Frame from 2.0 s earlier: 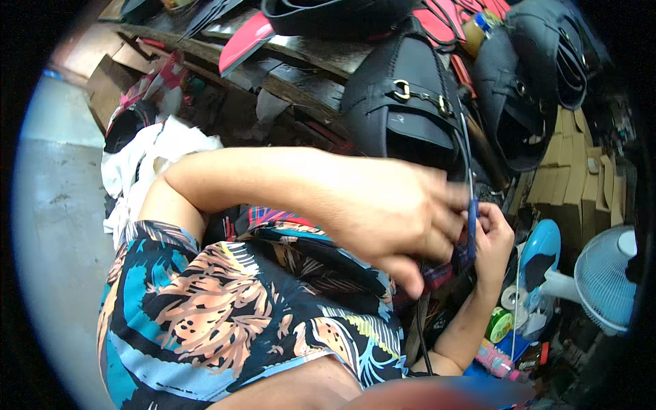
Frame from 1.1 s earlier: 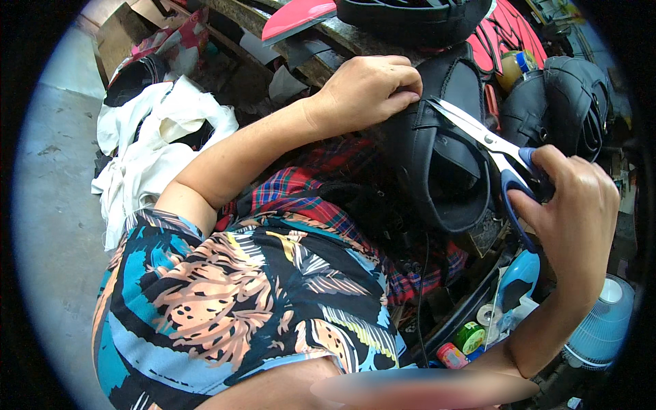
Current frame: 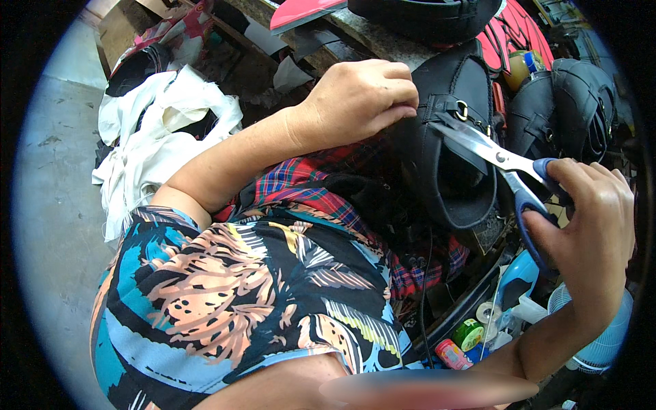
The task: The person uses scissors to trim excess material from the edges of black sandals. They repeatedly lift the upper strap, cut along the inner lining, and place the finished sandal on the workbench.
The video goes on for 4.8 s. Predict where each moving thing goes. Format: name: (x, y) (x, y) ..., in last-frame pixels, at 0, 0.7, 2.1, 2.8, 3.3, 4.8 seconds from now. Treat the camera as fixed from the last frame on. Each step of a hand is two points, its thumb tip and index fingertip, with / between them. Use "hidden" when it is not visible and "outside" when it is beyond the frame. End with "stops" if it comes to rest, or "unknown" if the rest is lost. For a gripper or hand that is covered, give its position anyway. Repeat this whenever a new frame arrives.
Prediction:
blue-handled scissors: (507, 164) (497, 154) (586, 248) (475, 202) (477, 205) (483, 198)
black sandal upper with gold buckle: (447, 133) (451, 137) (535, 106) (486, 134) (474, 138) (462, 139)
left hand: (409, 121)/(411, 101) (414, 112)/(418, 104) (475, 54)/(480, 53) (463, 84)/(479, 42) (428, 101)/(441, 107) (434, 106)/(440, 101)
right hand: (551, 218)/(563, 176) (540, 205)/(548, 172) (566, 253)/(578, 241) (472, 228)/(490, 218) (474, 233)/(490, 221) (479, 230)/(491, 219)

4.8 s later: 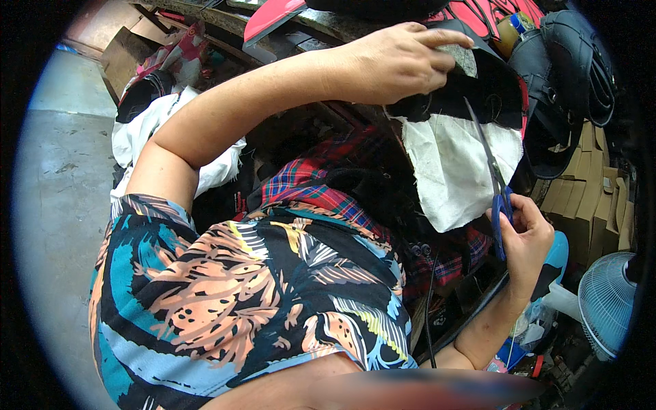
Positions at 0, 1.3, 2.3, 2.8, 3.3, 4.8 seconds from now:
blue-handled scissors: (495, 179) (517, 203) (514, 202) (514, 193) (513, 185) (620, 127)
black sandal upper with gold buckle: (461, 118) (460, 124) (446, 130) (445, 130) (446, 129) (584, 69)
left hand: (425, 87)/(430, 81) (475, 123)/(477, 101) (477, 120)/(481, 108) (485, 109)/(482, 106) (490, 105)/(488, 101) unknown
right hand: (494, 215)/(506, 201) (513, 244)/(533, 234) (512, 238)/(535, 227) (509, 230)/(532, 224) (515, 224)/(537, 216) (601, 123)/(608, 127)

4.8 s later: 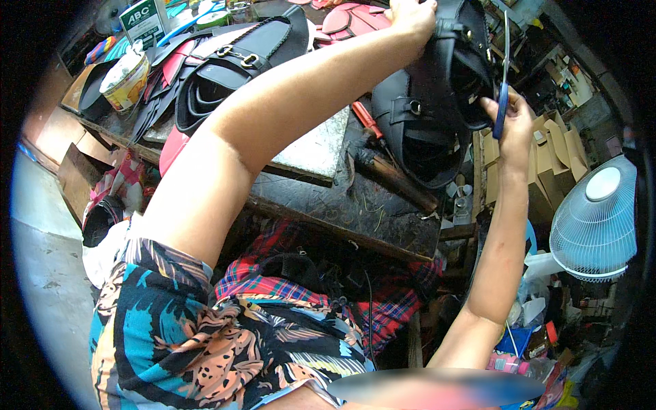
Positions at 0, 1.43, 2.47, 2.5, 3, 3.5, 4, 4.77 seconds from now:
blue-handled scissors: (504, 82) (328, 88) (367, 96) (367, 99) (382, 98) (430, 134) (416, 225) (419, 225)
black sandal upper with gold buckle: (238, 67) (238, 67) (238, 67) (238, 67) (259, 64) (317, 165) (329, 173) (327, 179)
left hand: (428, 3)/outside (210, 82)/(205, 27) (195, 120)/(172, 69) (202, 119)/(179, 70) (252, 129)/(246, 123) (356, 259)/(348, 244) (341, 233)/(347, 185) (331, 236)/(340, 195)
right hand: (483, 95)/(495, 93) (326, 107)/(350, 94) (361, 116)/(377, 105) (361, 116)/(377, 105) (375, 110)/(384, 104) (420, 163)/(430, 148) (413, 253)/(426, 235) (420, 253)/(437, 240)

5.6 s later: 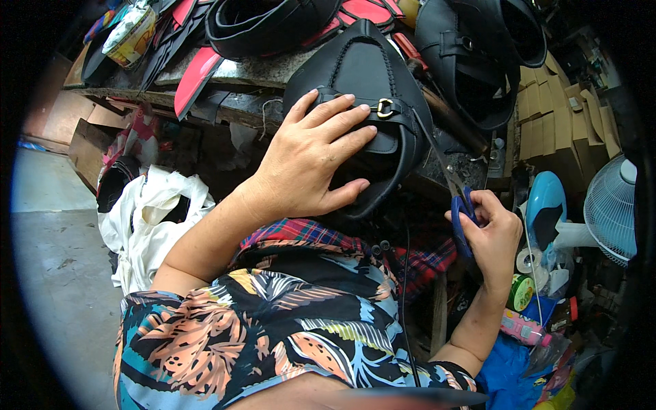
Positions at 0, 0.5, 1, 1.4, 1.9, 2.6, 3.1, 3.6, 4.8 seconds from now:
blue-handled scissors: (454, 182) (460, 174) (452, 175) (467, 167) (477, 123) (421, 82) (407, 99) (415, 84) (479, 103)
black sandal upper with gold buckle: (359, 111) (361, 110) (360, 112) (360, 110) (330, 112) (342, 114) (337, 115) (327, 120) (334, 76)
left hand: (359, 180)/(370, 131) (356, 181)/(373, 129) (359, 180)/(376, 129) (361, 181)/(377, 129) (329, 182)/(333, 94) (304, 87)/(302, 78) (310, 111)/(307, 100) (288, 108)/(285, 101) (334, 38)/(294, 4)
right hand: (449, 215)/(470, 200) (460, 206)/(477, 193) (458, 215)/(474, 195) (464, 207)/(484, 192) (485, 159)/(495, 137) (483, 108)/(478, 67) (471, 122)/(463, 74) (473, 114)/(463, 67) (502, 152)/(517, 118)

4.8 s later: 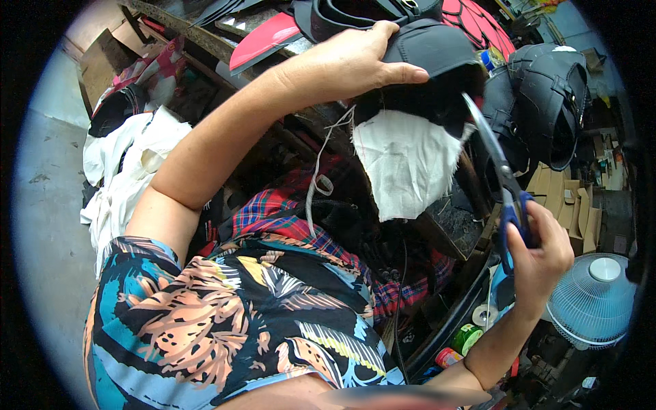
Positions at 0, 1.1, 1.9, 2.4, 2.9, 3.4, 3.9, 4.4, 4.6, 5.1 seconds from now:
blue-handled scissors: (507, 182) (478, 195) (477, 189) (504, 200) (463, 175) (453, 183) (435, 176) (430, 168) (443, 186) (448, 194)
black sandal upper with gold buckle: (415, 113) (408, 148) (404, 148) (409, 139) (441, 137) stops
left hand: (433, 83)/(404, 26) (434, 131)/(435, 133) (434, 121)/(436, 129) (412, 68)/(424, 44) (402, 88)/(436, 66) (399, 106)/(402, 106) (405, 101)/(404, 96) (415, 100)/(411, 91) (399, 132)/(404, 110) (385, 146)/(372, 124)
right hand: (509, 227)/(530, 206) (485, 229)/(502, 215) (484, 221)/(503, 212) (495, 231)/(514, 216) (466, 208)/(486, 198) (458, 216)/(476, 203) (441, 208)/(459, 199) (432, 201)/(453, 195) (443, 216)/(461, 209) (446, 224)/(461, 214)

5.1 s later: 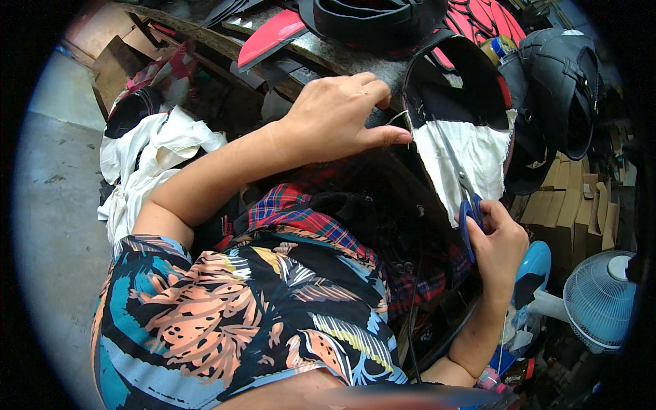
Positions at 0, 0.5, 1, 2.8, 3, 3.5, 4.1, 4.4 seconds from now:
blue-handled scissors: (466, 188) (436, 187) (555, 196) (593, 159) (606, 183) (455, 109) (463, 105) (462, 105)
black sandal upper with gold buckle: (458, 123) (458, 121) (467, 125) (576, 87) stops
black sandal upper with gold buckle: (376, 20) (376, 20) (376, 20) (376, 20) (382, 2) (399, 4) stops
left hand: (397, 138)/(383, 115) (396, 144)/(383, 138) (398, 103)/(426, 101) (506, 92)/(532, 50) (341, 41)/outside (391, 63)/(408, 32) (393, 63)/(413, 36) (395, 66)/(416, 38)
right hand: (464, 220)/(480, 209) (436, 213)/(432, 219) (537, 239)/(531, 211) (575, 152)/(580, 155) (585, 179)/(588, 178) (453, 132)/(474, 124) (457, 132)/(477, 122) (459, 134)/(477, 122)

